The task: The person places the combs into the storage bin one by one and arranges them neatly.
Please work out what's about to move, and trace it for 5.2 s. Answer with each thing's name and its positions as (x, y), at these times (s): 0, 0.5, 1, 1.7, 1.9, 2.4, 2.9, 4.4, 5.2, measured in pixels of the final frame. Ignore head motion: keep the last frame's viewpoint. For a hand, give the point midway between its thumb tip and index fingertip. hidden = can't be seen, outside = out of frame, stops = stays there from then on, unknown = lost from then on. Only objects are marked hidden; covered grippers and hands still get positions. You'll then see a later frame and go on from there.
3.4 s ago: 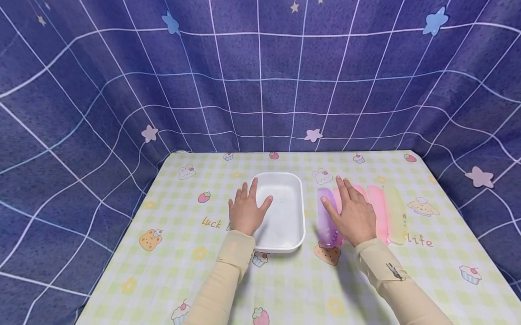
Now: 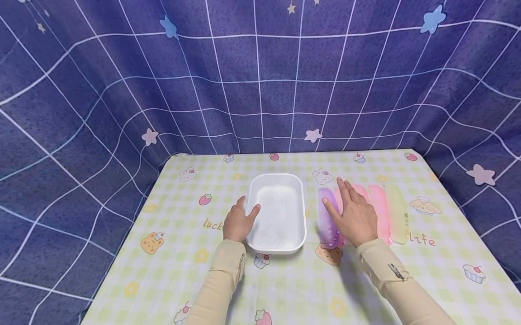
left hand: (245, 201) (245, 202) (245, 203) (246, 205) (246, 205) (246, 207) (246, 208) (242, 209) (241, 211)
right hand: (328, 189) (328, 190) (329, 189) (330, 192) (330, 192) (330, 195) (331, 198) (333, 201) (330, 213)

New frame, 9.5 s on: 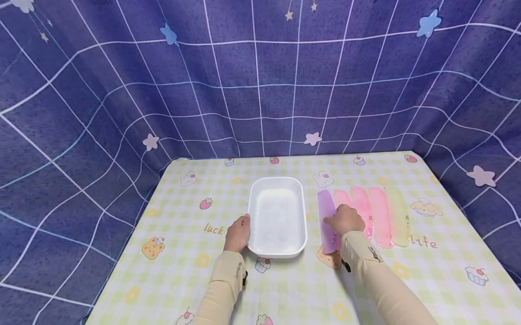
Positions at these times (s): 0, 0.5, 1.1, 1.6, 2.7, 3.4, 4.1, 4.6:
purple plastic comb: (329, 220) (328, 221) (327, 222) (328, 221) (327, 209) (320, 203) (306, 204) (300, 205)
right hand: (327, 221) (327, 220) (325, 222) (326, 219) (324, 204) (316, 198) (302, 198) (297, 198)

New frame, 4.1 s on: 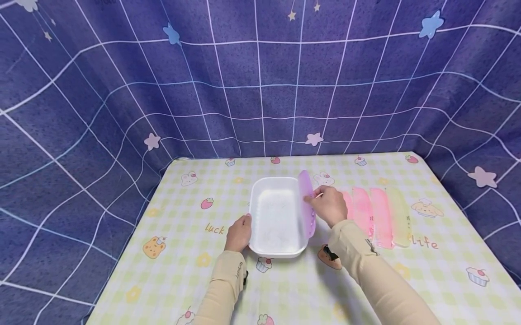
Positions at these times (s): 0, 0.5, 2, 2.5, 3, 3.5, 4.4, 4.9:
purple plastic comb: (308, 204) (301, 205) (291, 209) (285, 210) (281, 210) (274, 212) (269, 214) (267, 217)
right hand: (304, 198) (299, 198) (288, 202) (282, 203) (277, 204) (271, 206) (266, 210) (264, 213)

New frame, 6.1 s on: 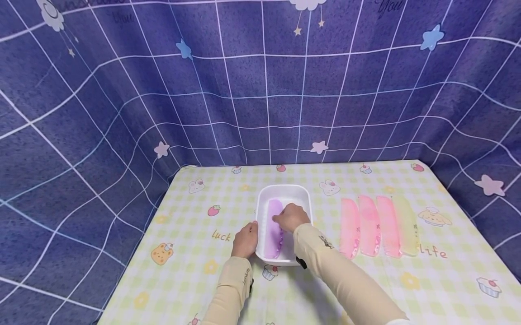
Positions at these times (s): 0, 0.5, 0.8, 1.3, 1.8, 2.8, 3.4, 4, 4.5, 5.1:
right hand: (271, 220) (274, 215) (274, 213) (279, 208) (285, 203) (301, 200) (310, 201) (319, 201) (326, 204) (334, 209)

